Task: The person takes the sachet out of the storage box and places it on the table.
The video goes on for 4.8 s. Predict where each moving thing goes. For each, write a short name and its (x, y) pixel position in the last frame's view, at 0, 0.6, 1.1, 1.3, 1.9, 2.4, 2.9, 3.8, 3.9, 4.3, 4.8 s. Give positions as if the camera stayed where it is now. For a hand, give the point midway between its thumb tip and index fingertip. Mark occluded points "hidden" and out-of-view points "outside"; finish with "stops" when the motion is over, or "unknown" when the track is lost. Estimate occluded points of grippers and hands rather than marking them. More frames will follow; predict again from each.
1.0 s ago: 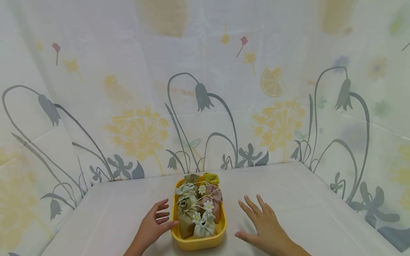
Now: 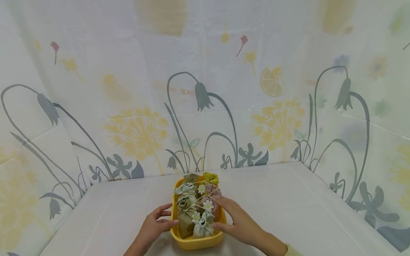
pale green patterned sachet: (204, 226) (204, 226) (203, 225) (202, 223) (206, 219) (221, 215) (236, 204) (244, 180) (243, 179) (240, 178) (236, 182)
right hand: (214, 210) (203, 217) (202, 212) (202, 208) (206, 201) (221, 196) (237, 185) (247, 163) (246, 163) (242, 163) (238, 169)

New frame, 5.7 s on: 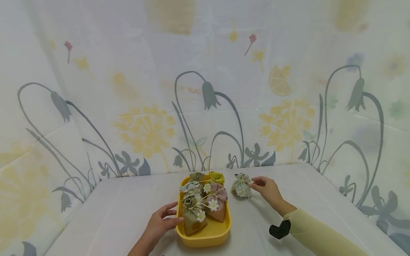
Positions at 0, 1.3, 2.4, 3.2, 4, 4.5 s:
pink sachet with daisy: (217, 203) (217, 203) (213, 203) (213, 205) (229, 208) (252, 209)
right hand: (252, 182) (235, 195) (220, 191) (220, 191) (238, 191) (261, 190)

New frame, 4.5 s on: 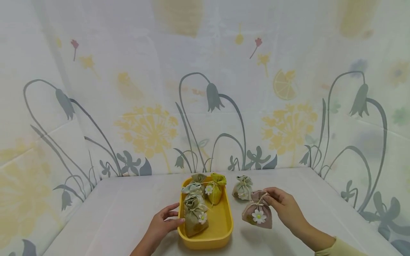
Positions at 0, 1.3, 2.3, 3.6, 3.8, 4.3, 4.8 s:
pink sachet with daisy: (258, 211) (265, 192) (269, 187) stops
right hand: (263, 193) (269, 178) (279, 192) (246, 194) (239, 192) (228, 181) (222, 179)

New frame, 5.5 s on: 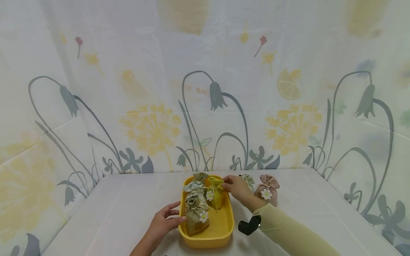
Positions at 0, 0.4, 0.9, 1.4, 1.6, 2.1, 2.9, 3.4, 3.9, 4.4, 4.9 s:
yellow-green sachet with daisy: (216, 193) (215, 202) (221, 201) (232, 199) (241, 198) (252, 198) (253, 200) (255, 195) stops
right hand: (223, 183) (223, 188) (228, 186) (240, 183) (247, 183) (257, 185) (262, 190) (264, 199) (254, 201) (240, 201) (227, 199)

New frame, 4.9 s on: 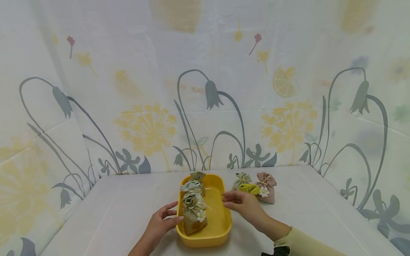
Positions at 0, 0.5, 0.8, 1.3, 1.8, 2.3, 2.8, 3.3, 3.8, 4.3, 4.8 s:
olive sachet with daisy: (194, 214) (194, 214) (194, 214) (194, 215) (197, 215) (203, 218) (212, 219) (229, 218) (251, 215) (268, 208) (270, 201)
right hand: (224, 198) (211, 193) (205, 192) (194, 198) (195, 205) (202, 200) (212, 199) (232, 197) (255, 196) (272, 190) (274, 185)

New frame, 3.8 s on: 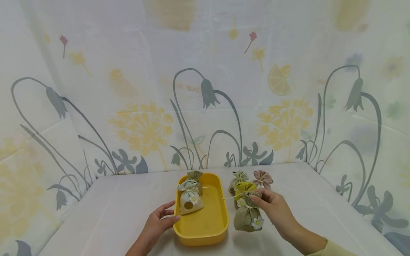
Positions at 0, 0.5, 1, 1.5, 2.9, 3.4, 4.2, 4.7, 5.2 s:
olive sachet with daisy: (247, 213) (264, 206) (266, 199) stops
right hand: (251, 194) (268, 188) (271, 183) (272, 186) (265, 201) (254, 199) (234, 197) (222, 193) (213, 188)

